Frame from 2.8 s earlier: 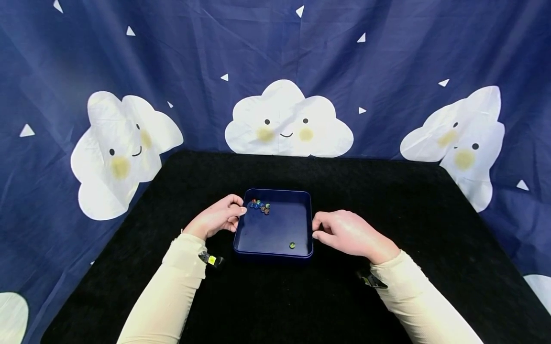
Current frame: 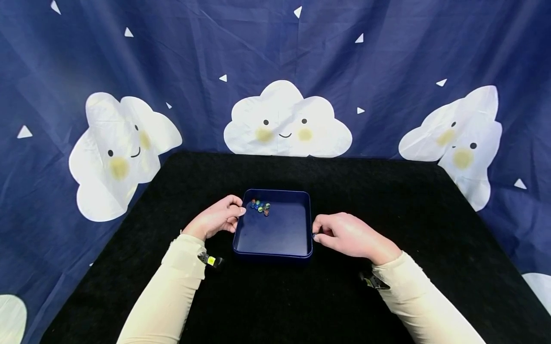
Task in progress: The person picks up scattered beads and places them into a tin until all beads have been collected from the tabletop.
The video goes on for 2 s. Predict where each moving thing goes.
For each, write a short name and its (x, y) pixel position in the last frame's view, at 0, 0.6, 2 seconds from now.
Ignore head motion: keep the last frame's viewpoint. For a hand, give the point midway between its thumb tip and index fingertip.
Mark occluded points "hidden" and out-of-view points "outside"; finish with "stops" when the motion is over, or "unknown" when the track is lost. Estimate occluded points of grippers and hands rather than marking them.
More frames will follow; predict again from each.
blue glass bead: hidden (289, 248) (253, 209)
right hand: (315, 238) (313, 234) (366, 233)

